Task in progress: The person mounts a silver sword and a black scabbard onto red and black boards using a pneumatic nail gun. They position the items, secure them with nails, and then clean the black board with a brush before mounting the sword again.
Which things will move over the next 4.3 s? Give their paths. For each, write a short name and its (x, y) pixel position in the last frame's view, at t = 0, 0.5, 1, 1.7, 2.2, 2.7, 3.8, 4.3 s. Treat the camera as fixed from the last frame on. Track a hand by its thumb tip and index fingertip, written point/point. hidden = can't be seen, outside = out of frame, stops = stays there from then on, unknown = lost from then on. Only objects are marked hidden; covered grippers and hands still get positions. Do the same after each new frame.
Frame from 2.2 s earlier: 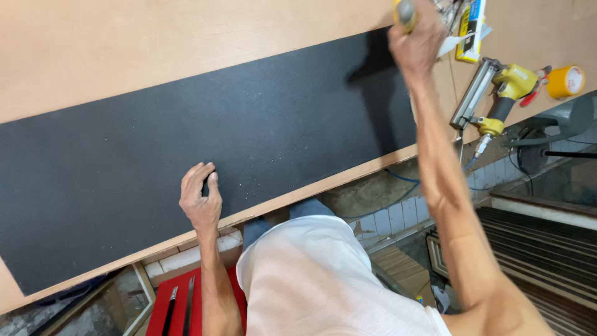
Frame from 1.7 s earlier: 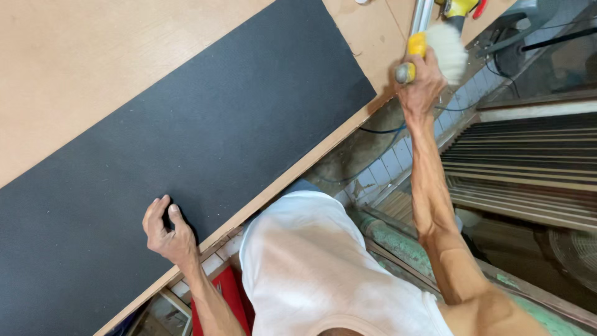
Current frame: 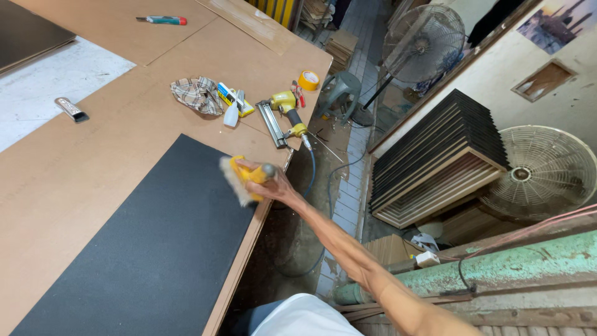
yellow-handled brush: (243, 177) (154, 301) (58, 317) (82, 246) outside outside outside (209, 200)
right hand: (247, 190)/(237, 167) (191, 307)/(165, 298) outside/(42, 325) (73, 258)/(79, 241) outside outside outside (194, 212)/(189, 185)

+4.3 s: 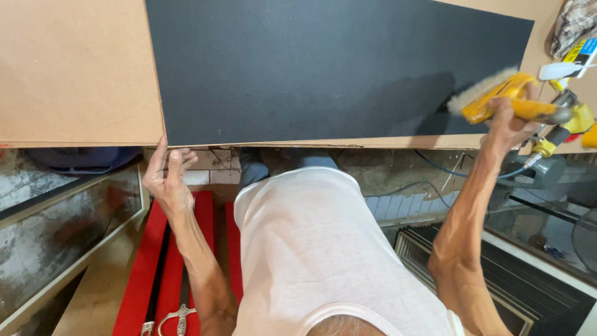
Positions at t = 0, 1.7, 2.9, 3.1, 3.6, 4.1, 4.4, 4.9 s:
yellow-handled brush: (499, 98) outside (440, 72) (442, 70) (437, 76) (436, 76) (434, 71) (122, 130)
long black board: (331, 73) (331, 73) (331, 73) (349, 50) (357, 69) (351, 62) (341, 68) (341, 68)
left hand: (175, 150)/(166, 135) (195, 169)/(188, 158) (328, 57)/(309, 9) outside outside (288, 22)/outside (300, 51)/outside (24, 75)/outside
right hand: (484, 89)/(512, 71) outside (436, 89)/(467, 66) (436, 87)/(465, 61) (432, 93)/(457, 68) (431, 93)/(457, 68) (428, 84)/(448, 60) (141, 118)/(127, 91)

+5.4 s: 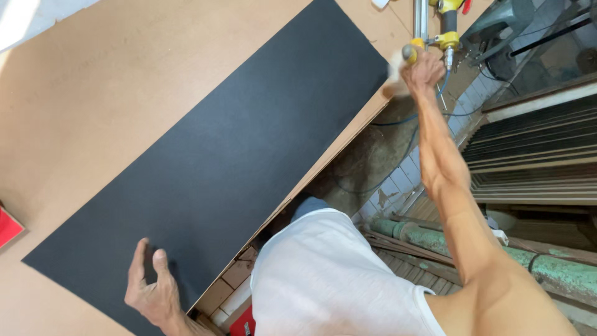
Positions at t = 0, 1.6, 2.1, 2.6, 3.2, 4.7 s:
yellow-handled brush: (409, 59) hidden hidden hidden hidden outside
long black board: (219, 168) (238, 143) (217, 140) stops
silver sword with red tassel: hidden hidden hidden outside outside (243, 111)
left hand: (160, 250)/(141, 244) (112, 279)/(81, 316) (77, 282)/(38, 319) outside outside (271, 154)/(263, 163)
right hand: (397, 56)/(405, 43) (294, 9)/outside (287, 31)/(283, 7) (274, 109)/(270, 91) (268, 143)/(261, 124) (329, 173)/(322, 142)

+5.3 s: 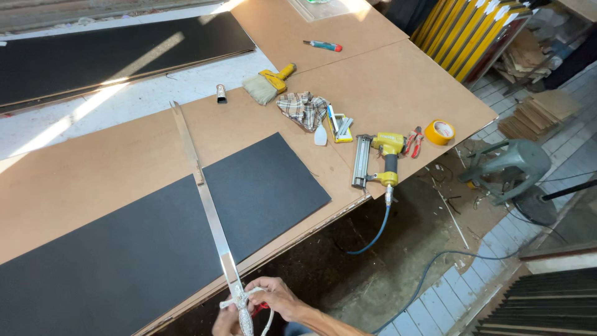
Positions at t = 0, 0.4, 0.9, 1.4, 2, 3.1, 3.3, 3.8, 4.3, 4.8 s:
silver sword with red tassel: (215, 229) (213, 224) (227, 241) (236, 245) (233, 240) (223, 229) (222, 226) (179, 241) (140, 241) (164, 273)
left hand: (232, 293)/(235, 281) (246, 292)/(246, 284) (245, 282)/(248, 276) (255, 279)/(257, 273) (253, 272)/(258, 264) (244, 271)/(250, 272) (244, 275)/(248, 271) (183, 304)/(192, 296) outside/(51, 320) outside/(50, 335)
right hand: (252, 297)/(246, 293) (265, 298)/(261, 303) (279, 316)/(271, 311) (288, 313)/(281, 312) (301, 323)/(279, 304) (290, 313)/(276, 305) (289, 316)/(272, 302) (200, 214)/(206, 207) (161, 228)/(158, 220) (187, 267)/(185, 258)

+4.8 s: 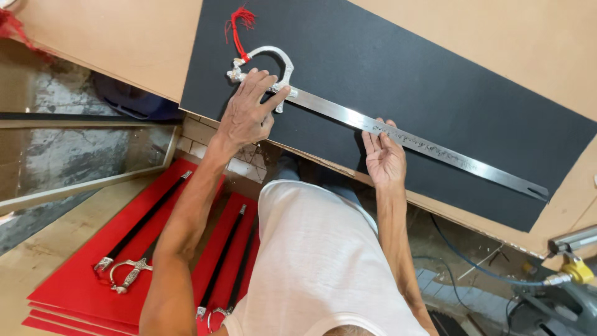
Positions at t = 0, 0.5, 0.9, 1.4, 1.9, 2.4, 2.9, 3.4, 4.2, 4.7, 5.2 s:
silver sword with red tassel: (378, 129) (377, 135) (371, 141) (363, 145) (351, 137) (374, 133) (377, 132) (374, 129) (375, 129) (369, 137) (367, 139)
left hand: (265, 106)/(285, 87) (277, 115)/(285, 96) (263, 118)/(267, 104) (237, 119)/(239, 103) (255, 113)/(267, 105) (296, 101)/(305, 87) (335, 127)/(340, 106) (331, 114)/(341, 104) (330, 112)/(339, 105) (320, 119)/(326, 110) (313, 120)/(314, 110)
right hand: (384, 133)/(387, 123) (306, 147)/(320, 118) (324, 158)/(354, 129) (461, 193)/(501, 189) (494, 266)/(496, 267) (415, 226)/(412, 219) (441, 170)/(456, 152) (442, 168)/(453, 156) (438, 168)/(450, 155) (430, 174)/(442, 160) (422, 171)/(432, 159)

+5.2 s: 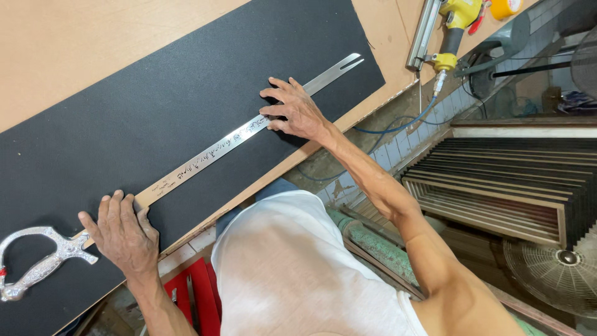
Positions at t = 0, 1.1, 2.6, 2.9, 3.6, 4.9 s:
long black board: (182, 140) (182, 140) (182, 140) (182, 140) (179, 131) (159, 160)
yellow pneumatic nail gun: (443, 33) (443, 33) (443, 33) (443, 33) (434, 33) (318, 225)
left hand: (141, 209)/(134, 199) (143, 202)/(136, 193) (141, 198)/(130, 187) (147, 205)/(124, 196) (110, 105)/(75, 81) (130, 104)/(89, 78)
right hand: (269, 130)/(262, 116) (283, 116)/(274, 105) (283, 107)/(273, 92) (301, 100)/(301, 68) (431, 40)/(438, 33) (312, 221)/(312, 218)

